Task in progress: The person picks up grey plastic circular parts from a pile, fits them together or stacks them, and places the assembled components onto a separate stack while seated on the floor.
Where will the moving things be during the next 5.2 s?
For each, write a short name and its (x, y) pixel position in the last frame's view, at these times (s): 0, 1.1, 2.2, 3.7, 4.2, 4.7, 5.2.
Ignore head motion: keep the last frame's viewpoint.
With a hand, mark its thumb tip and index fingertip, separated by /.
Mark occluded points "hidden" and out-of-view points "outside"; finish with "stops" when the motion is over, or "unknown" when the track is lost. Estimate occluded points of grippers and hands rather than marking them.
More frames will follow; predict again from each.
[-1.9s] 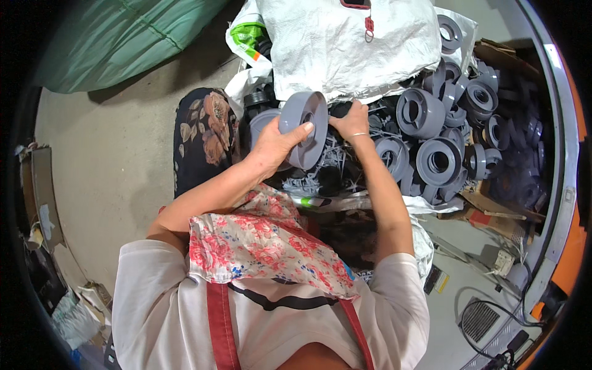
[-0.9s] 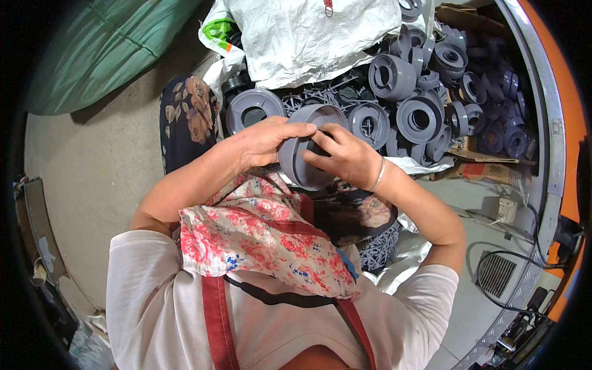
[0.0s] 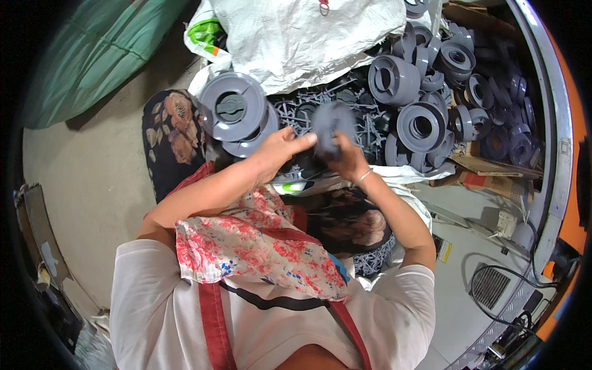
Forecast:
grey plastic ring: (334, 129) (314, 128) (287, 164) (285, 179) (285, 179) hidden hidden
grey plastic ring: (388, 80) (388, 80) (389, 79) (327, 114) (315, 154) (281, 168) (298, 185)
grey plastic ring: hidden hidden hidden hidden hidden (330, 141) (325, 122)
grey plastic ring: hidden hidden hidden hidden hidden (346, 136) (360, 124)
black plastic cap: hidden (345, 125) (288, 172) (286, 176) hidden hidden hidden
black plastic cap: hidden hidden hidden (338, 118) (326, 157) (284, 172) (285, 181)
left hand: (310, 138)/(308, 139) (313, 122)/(312, 119) (293, 196)/(300, 153) (318, 110)/(325, 108) (307, 146)/(318, 139) (290, 199)/(293, 154) (329, 107)/(332, 116)
right hand: (329, 160)/(335, 136) (357, 117)/(360, 112) (376, 91)/(413, 80) (341, 115)/(348, 102) (330, 175)/(319, 136) (346, 145)/(367, 118) (349, 144)/(352, 131)

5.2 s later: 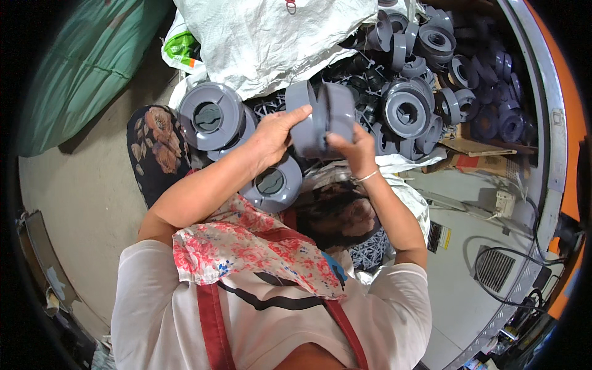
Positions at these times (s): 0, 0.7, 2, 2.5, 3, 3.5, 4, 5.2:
grey plastic ring: (303, 119) (281, 105) (259, 164) (261, 171) stops
grey plastic ring: (338, 117) (328, 134) (330, 136) (299, 101) (315, 105) (312, 140) (234, 114) (224, 111)
grey plastic ring: hidden hidden hidden hidden (408, 113) (408, 113) (408, 114) (330, 102)
grey plastic ring: hidden hidden hidden hidden hidden hidden (420, 107) (328, 147)
black plastic cap: hidden (335, 89) (263, 169) (260, 171) (260, 171) (260, 171) (260, 171) hidden
black plastic cap: hidden hidden hidden (358, 86) (325, 107) (320, 144) (232, 111) (224, 111)
left hand: (304, 104)/(310, 113) (287, 102)/(287, 100) (278, 191)/(283, 151) (304, 102)/(299, 95) (310, 101)/(313, 99) (303, 131)/(313, 125) (256, 156)/(249, 107) (336, 134)/(320, 101)
right hand: (329, 138)/(332, 125) (347, 83)/(349, 81) (319, 158)/(327, 141) (355, 93)/(366, 83) (333, 123)/(337, 114) (322, 162)/(317, 117) (368, 124)/(387, 102) (377, 87)/(380, 87)

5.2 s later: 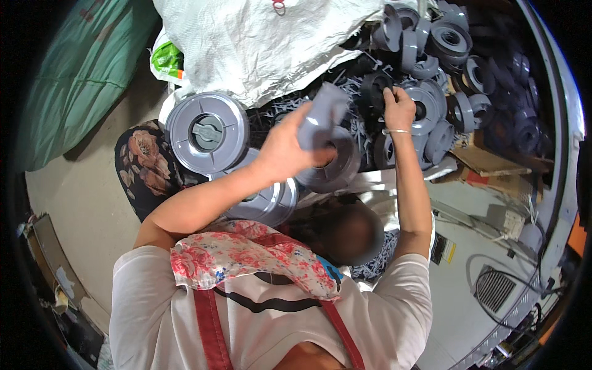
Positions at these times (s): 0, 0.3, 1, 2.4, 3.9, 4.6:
grey plastic ring: (322, 117) (306, 142) (260, 139) (213, 125) stops
grey plastic ring: (331, 159) (331, 159) (331, 159) (320, 130) (313, 143) (223, 72)
grey plastic ring: (418, 110) (418, 110) (418, 110) (418, 110) (418, 110) (384, 113)
black plastic cap: (376, 90) (325, 138) hidden (213, 123) stops
black plastic cap: hidden hidden hidden (364, 122) hidden (225, 63)
left hand: (329, 152)/(313, 114) (300, 133)/(313, 126) (273, 187)/(252, 124) (319, 133)/(322, 125) (294, 205)/(291, 139) (310, 161)/(335, 126)
right hand: (382, 92)/(386, 91) (320, 146)/(332, 122) (316, 179)/(330, 146) (374, 113)/(380, 111) (320, 160)/(312, 155) (376, 137)/(381, 121)

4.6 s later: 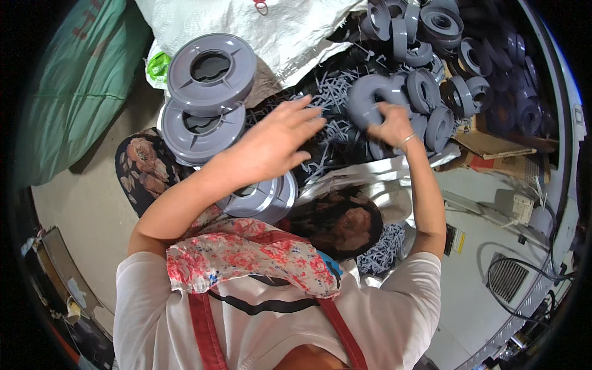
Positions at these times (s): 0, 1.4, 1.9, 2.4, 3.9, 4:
grey plastic ring: (377, 102) (295, 173) (284, 142) (213, 53) stops
grey plastic ring: (376, 160) (376, 160) (376, 160) (385, 134) (304, 151) (304, 153)
black plastic cap: hidden (304, 178) (304, 140) (212, 41) stops
left hand: (302, 155)/(324, 118) (283, 153)/(303, 147) (288, 174)/(287, 125) (250, 82)/(239, 40) (291, 143)/(310, 139) (291, 145)/(310, 143)
right hand: (372, 128)/(377, 111) (321, 176)/(297, 155) (305, 153)/(321, 102) (364, 147)/(382, 132) (326, 170)/(308, 135) (328, 172)/(307, 139)

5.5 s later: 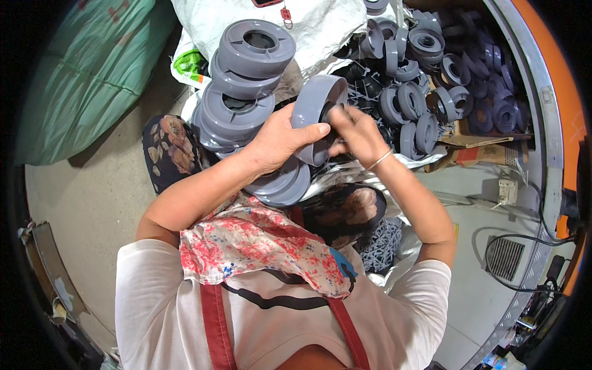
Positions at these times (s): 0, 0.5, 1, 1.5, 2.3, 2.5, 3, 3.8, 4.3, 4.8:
grey plastic ring: (319, 118) (333, 107) (267, 28) (340, 95) stops
grey plastic ring: (412, 101) (412, 101) (412, 101) (351, 115) (363, 126) (354, 134) (357, 145) (363, 150) (351, 130) (331, 109)
black plastic cap: (330, 115) (302, 65) (271, 18) hidden hidden hidden hidden hidden hidden hidden
black plastic cap: hidden hidden hidden hidden (389, 116) (371, 137) (358, 147) (366, 147) (347, 130) (329, 116)
left hand: (326, 125)/(326, 109) (333, 145)/(331, 95) (267, 46)/(269, 9) (347, 113)/(341, 116) (351, 161)/(342, 115) (356, 147)/(346, 136) (350, 152)/(350, 140) (362, 167)/(359, 144) (344, 177)/(344, 115) (316, 127)/(305, 108)
right hand: (329, 119)/(329, 114) (357, 107)/(321, 139) (395, 104)/(412, 101) (347, 131)/(350, 131) (390, 126)/(393, 127) (377, 150)/(381, 149) (362, 164)/(362, 128) (360, 160)/(368, 142) (385, 124)/(353, 141) (347, 101)/(348, 105)

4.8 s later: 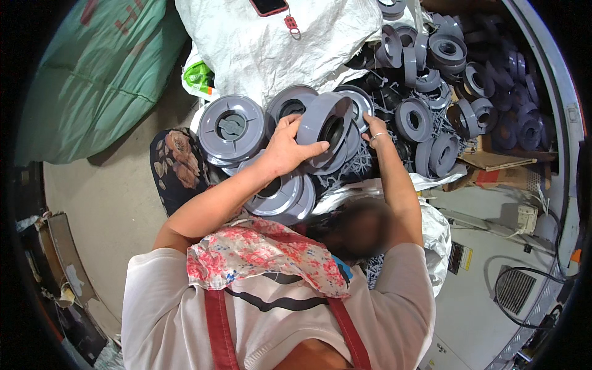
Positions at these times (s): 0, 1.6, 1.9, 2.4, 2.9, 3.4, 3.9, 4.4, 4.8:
grey plastic ring: (269, 185) (269, 185) (269, 185) (279, 189) (284, 192) (259, 196) (300, 131) (338, 126) (311, 127)
grey plastic ring: (231, 127) (231, 127) (231, 127) (255, 114) (270, 123) (274, 126) hidden hidden hidden
black plastic cap: (268, 186) (268, 186) (268, 186) (290, 180) (304, 186) (281, 190) hidden hidden hidden
black plastic cap: (231, 126) (231, 126) (231, 126) (254, 112) (269, 121) (275, 127) hidden hidden hidden

